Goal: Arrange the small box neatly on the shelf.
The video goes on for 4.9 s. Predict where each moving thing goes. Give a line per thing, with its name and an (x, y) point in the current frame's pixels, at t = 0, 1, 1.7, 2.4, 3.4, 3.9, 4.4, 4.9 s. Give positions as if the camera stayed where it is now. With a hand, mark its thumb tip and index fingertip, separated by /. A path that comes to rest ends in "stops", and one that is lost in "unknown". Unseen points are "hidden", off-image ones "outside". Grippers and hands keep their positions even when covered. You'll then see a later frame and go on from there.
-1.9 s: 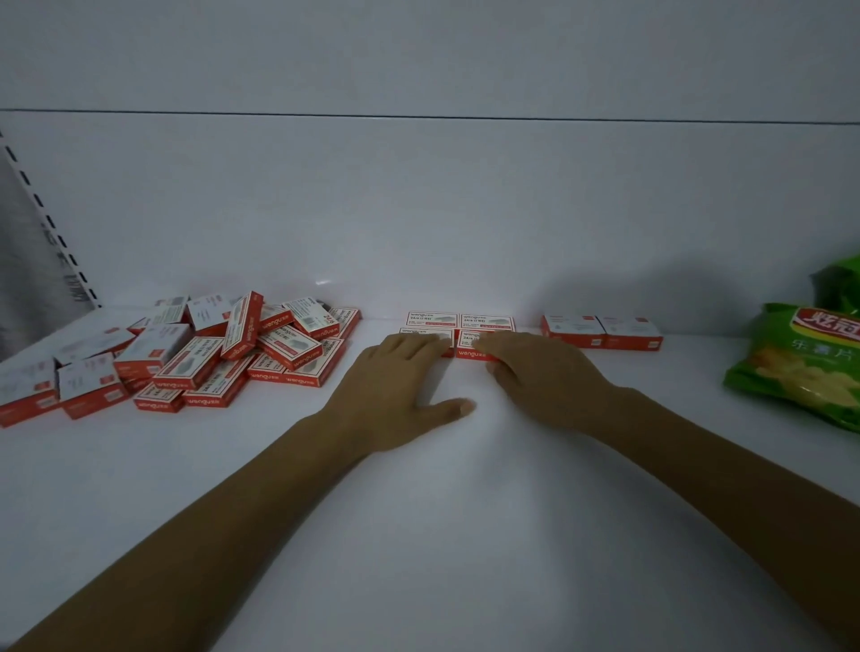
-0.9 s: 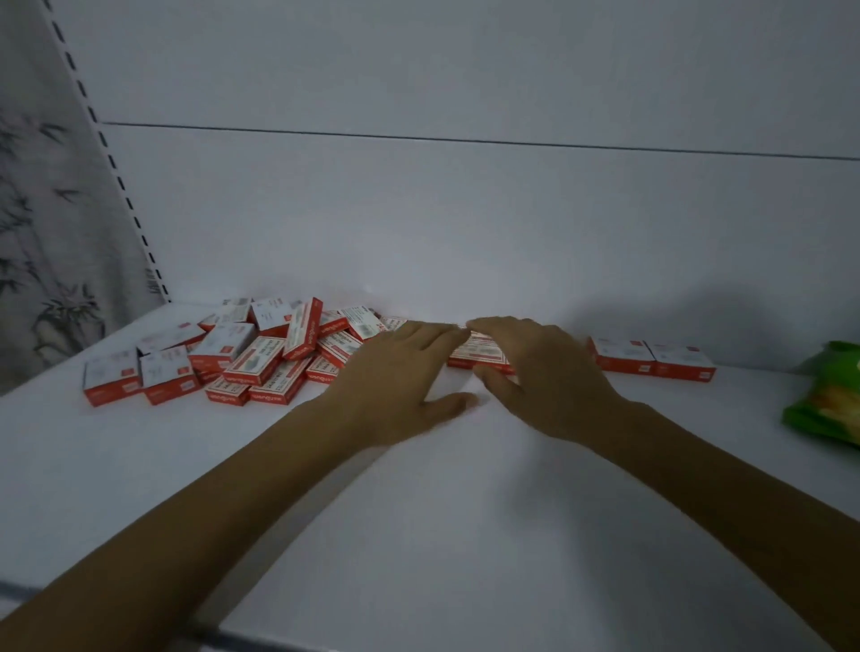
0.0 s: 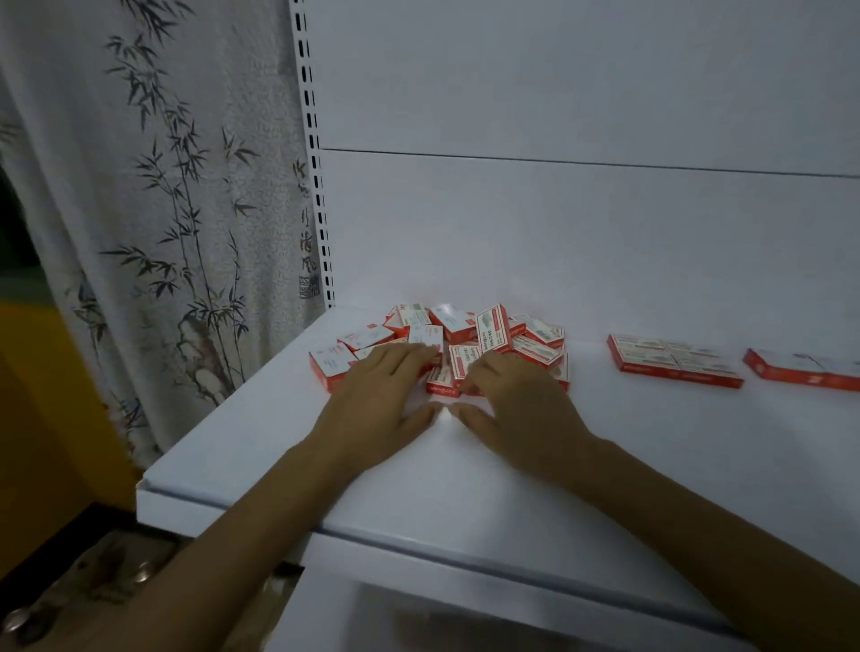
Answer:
red and white staple box: (465, 363) (453, 370) (478, 360) (669, 391) (648, 380) (658, 379) stops
left hand: (444, 401)/(432, 353) (439, 389)/(430, 339) (466, 395)/(450, 319) (690, 408)/(653, 326) (647, 391)/(640, 331) (666, 397)/(664, 339) (518, 390)/(514, 341) (462, 409)/(457, 357)
right hand: (450, 400)/(469, 393) (470, 389)/(470, 347) (479, 382)/(491, 338) (679, 399)/(681, 365) (677, 398)/(669, 366) (681, 392)/(671, 368) (582, 375)/(584, 345) (475, 396)/(483, 392)

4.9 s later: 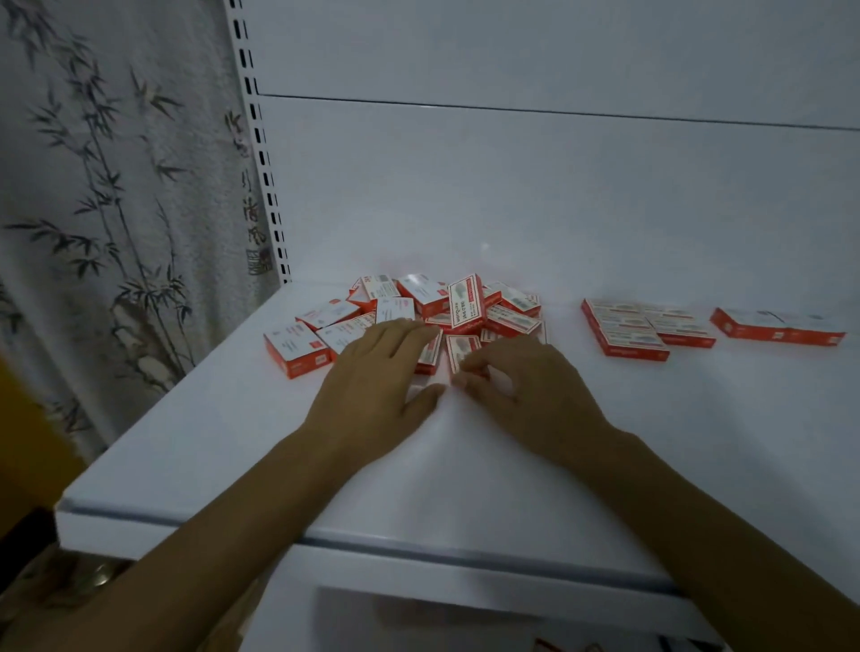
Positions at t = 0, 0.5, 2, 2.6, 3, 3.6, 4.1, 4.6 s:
red and white staple box: (464, 355) (465, 378) (699, 344) (723, 370) (702, 352) (705, 347) (708, 348) (713, 350)
left hand: (440, 388)/(432, 331) (458, 374)/(447, 362) (703, 401)/(681, 304) (718, 388)/(678, 324) (696, 384)/(662, 332) (709, 385)/(669, 331) (709, 385)/(668, 328) (709, 374)/(672, 309)
right hand: (454, 373)/(462, 368) (483, 355)/(480, 354) (716, 360)/(722, 317) (747, 372)/(738, 337) (718, 378)/(699, 339) (718, 377)/(701, 335) (715, 378)/(700, 334) (705, 357)/(698, 311)

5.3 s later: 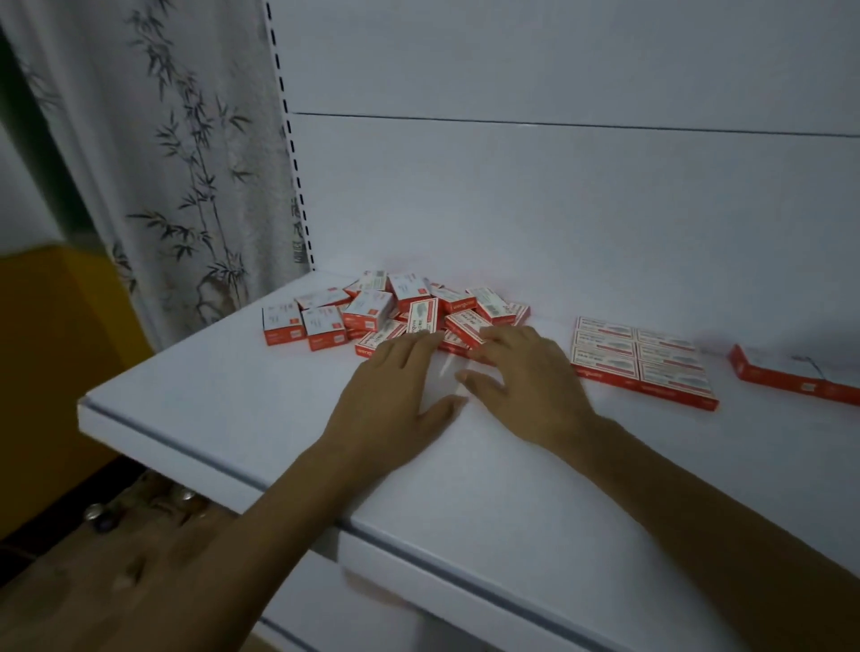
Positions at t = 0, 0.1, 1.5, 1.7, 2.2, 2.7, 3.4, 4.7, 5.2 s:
red and white staple box: (469, 327) (477, 337) (624, 382) (611, 379) (600, 398) (598, 387) stops
white and red paper clip box: (324, 325) (324, 325) hidden hidden hidden hidden hidden (318, 321) (340, 367)
left hand: (468, 391)/(442, 327) (466, 392)/(442, 326) (613, 402)/(614, 347) (600, 396)/(599, 342) (597, 410)/(583, 328) (597, 408)/(585, 340) (594, 408)/(583, 351) (258, 360)/(283, 317) (298, 382)/(320, 323)
right hand: (458, 370)/(466, 336) (469, 370)/(483, 334) (649, 403)/(652, 350) (634, 406)/(663, 336) (619, 412)/(631, 364) (615, 429)/(609, 390) (605, 417)/(606, 375) (278, 354)/(304, 322) (302, 374)/(354, 324)

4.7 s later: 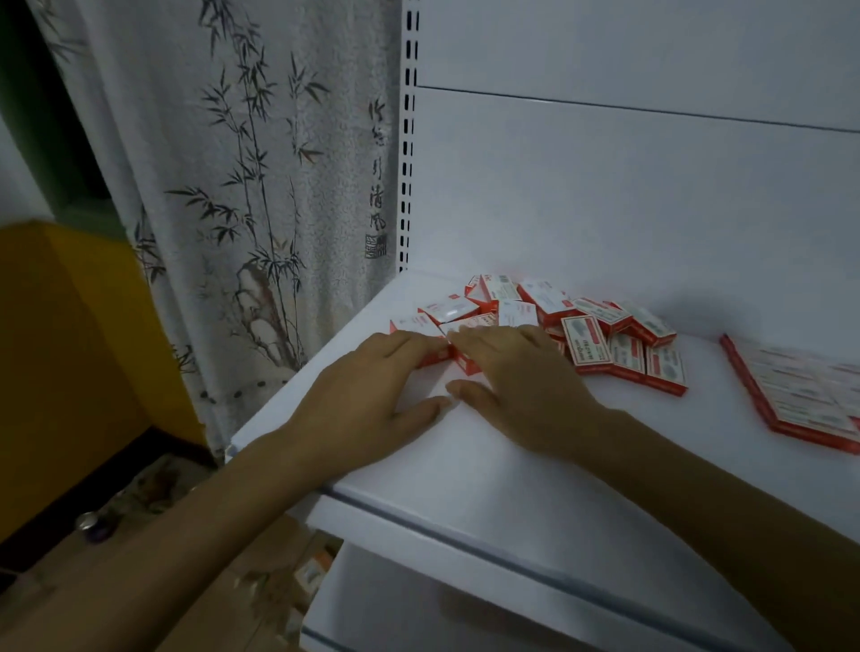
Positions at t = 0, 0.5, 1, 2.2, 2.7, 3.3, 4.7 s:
white and red paper clip box: (468, 339) (528, 398) (538, 394) outside outside outside outside
left hand: (452, 398)/(453, 341) (493, 422)/(502, 348) (494, 420)/(503, 343) outside outside outside outside
right hand: (449, 384)/(454, 341) (514, 418)/(550, 352) (521, 423)/(544, 366) outside outside outside outside

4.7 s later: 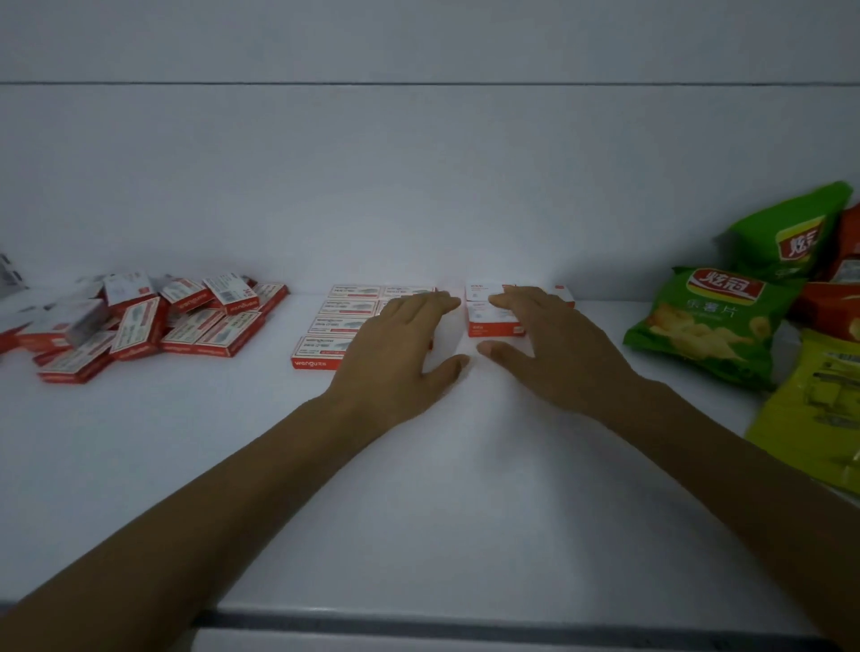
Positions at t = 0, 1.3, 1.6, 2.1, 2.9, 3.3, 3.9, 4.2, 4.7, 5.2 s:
white and red paper clip box: hidden outside outside outside outside (303, 295) (580, 326) (574, 332) (549, 314) (549, 310)
left hand: (469, 356)/(455, 297) outside outside outside outside (277, 357)/(255, 242) (534, 371)/(524, 288) (528, 365)/(517, 300) stops
right hand: (475, 340)/(488, 291) outside outside outside outside (321, 325)/(335, 258) (593, 340)/(594, 287) (577, 344)/(575, 306) (538, 347)/(549, 299) (535, 351)/(539, 318)

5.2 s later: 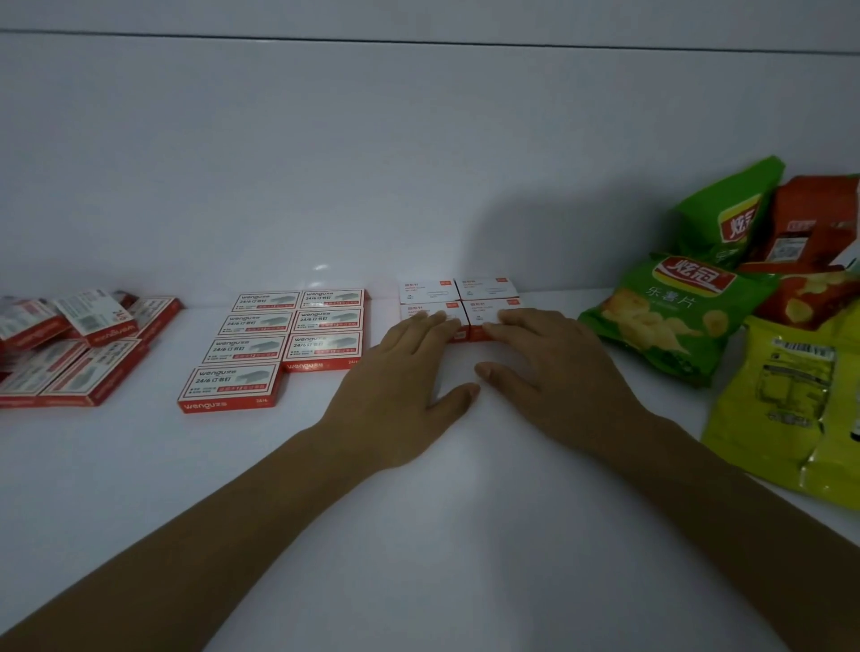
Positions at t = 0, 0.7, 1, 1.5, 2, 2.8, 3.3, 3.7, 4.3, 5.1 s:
white and red paper clip box: outside outside outside outside outside outside outside outside (14, 303) (465, 306)
left hand: (481, 380)/(462, 307) (411, 352)/(388, 253) (205, 399)/(171, 286) outside outside outside outside outside outside (434, 386)/(413, 291)
right hand: (481, 362)/(483, 320) (442, 335)/(450, 266) (246, 379)/(248, 290) outside outside outside outside outside outside (471, 339)/(472, 272)

